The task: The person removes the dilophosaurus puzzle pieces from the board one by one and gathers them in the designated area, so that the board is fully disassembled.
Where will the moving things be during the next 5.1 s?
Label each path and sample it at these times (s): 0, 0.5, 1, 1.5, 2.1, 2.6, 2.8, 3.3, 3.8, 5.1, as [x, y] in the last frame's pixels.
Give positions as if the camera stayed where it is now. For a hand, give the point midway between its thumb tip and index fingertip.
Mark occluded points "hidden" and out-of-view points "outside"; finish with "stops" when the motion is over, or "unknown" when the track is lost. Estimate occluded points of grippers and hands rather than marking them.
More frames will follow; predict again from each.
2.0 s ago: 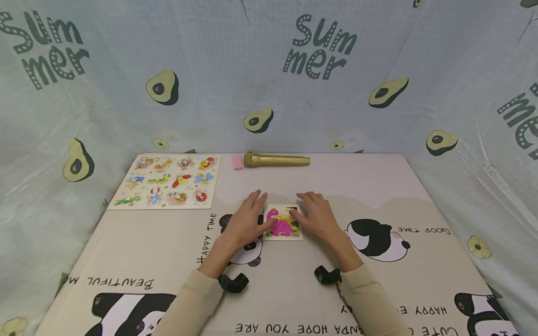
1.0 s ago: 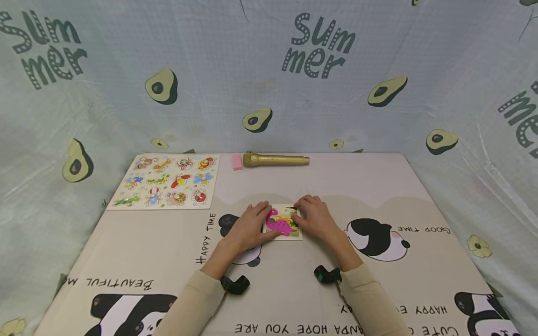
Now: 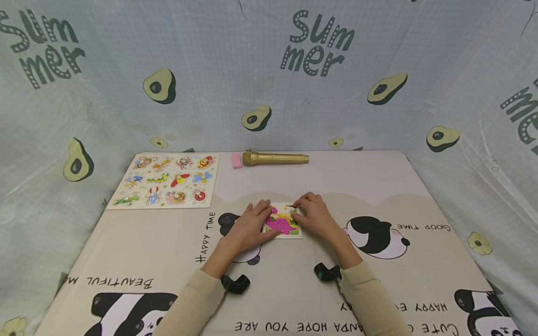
puzzle piece with brown and green corner: [293, 208] [293, 208] [293, 208] [293, 208] [293, 208] [293, 208] [293, 208] [292, 207] [293, 207] [322, 193]
right hand: [289, 212] [290, 211] [290, 211] [290, 211] [290, 211] [291, 210] [291, 209] [290, 207] [291, 206] [322, 191]

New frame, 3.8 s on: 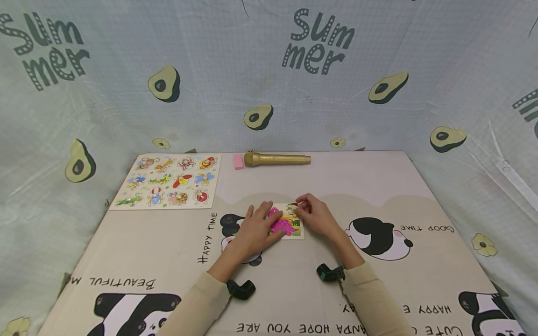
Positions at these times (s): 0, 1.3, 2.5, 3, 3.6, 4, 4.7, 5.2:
puzzle piece with brown and green corner: [295, 207] [324, 193] [352, 193] stops
right hand: [293, 206] [324, 191] [356, 192] [356, 193] [353, 195] [353, 194] [343, 188] [322, 191]

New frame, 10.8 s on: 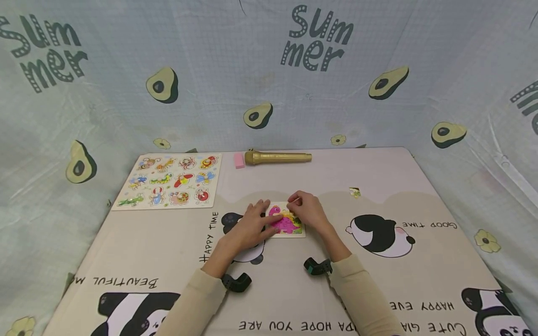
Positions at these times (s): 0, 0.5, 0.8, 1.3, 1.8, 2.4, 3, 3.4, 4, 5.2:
cream puzzle piece with pink tab: [284, 207] [284, 207] [285, 204] [295, 197] [314, 193] [330, 192] [333, 193] [335, 192] [341, 191] [342, 191]
right hand: [285, 204] [286, 203] [288, 200] [299, 194] [317, 189] [334, 188] [337, 189] [333, 193] [338, 192] [308, 188]

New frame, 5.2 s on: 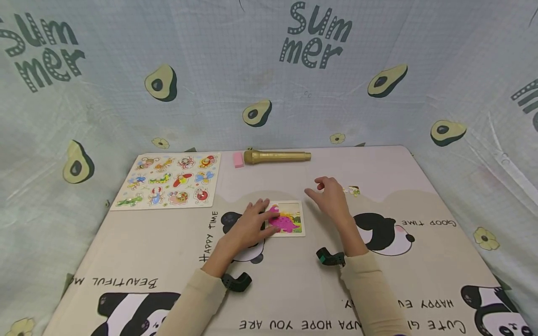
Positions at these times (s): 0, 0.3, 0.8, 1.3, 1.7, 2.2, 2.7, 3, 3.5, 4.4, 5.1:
right hand: [307, 186] [295, 191] [281, 200] [276, 206] [275, 210] [275, 211] [275, 212] [273, 211] stops

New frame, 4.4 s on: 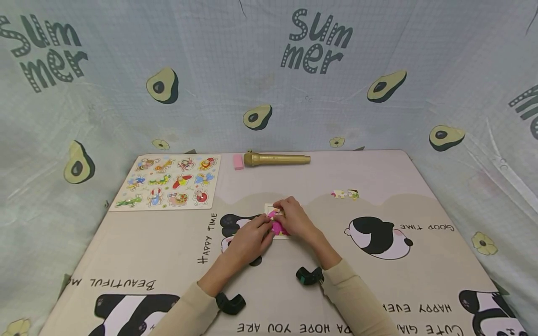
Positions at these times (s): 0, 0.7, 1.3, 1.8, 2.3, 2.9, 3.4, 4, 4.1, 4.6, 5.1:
puzzle piece with pink dinosaur head: [272, 211] [272, 211] [274, 211] [281, 207] [294, 198] [315, 193] [325, 194] stops
right hand: [271, 212] [269, 211] [272, 213] [278, 205] [294, 195] [314, 189] [325, 191] [325, 196] stops

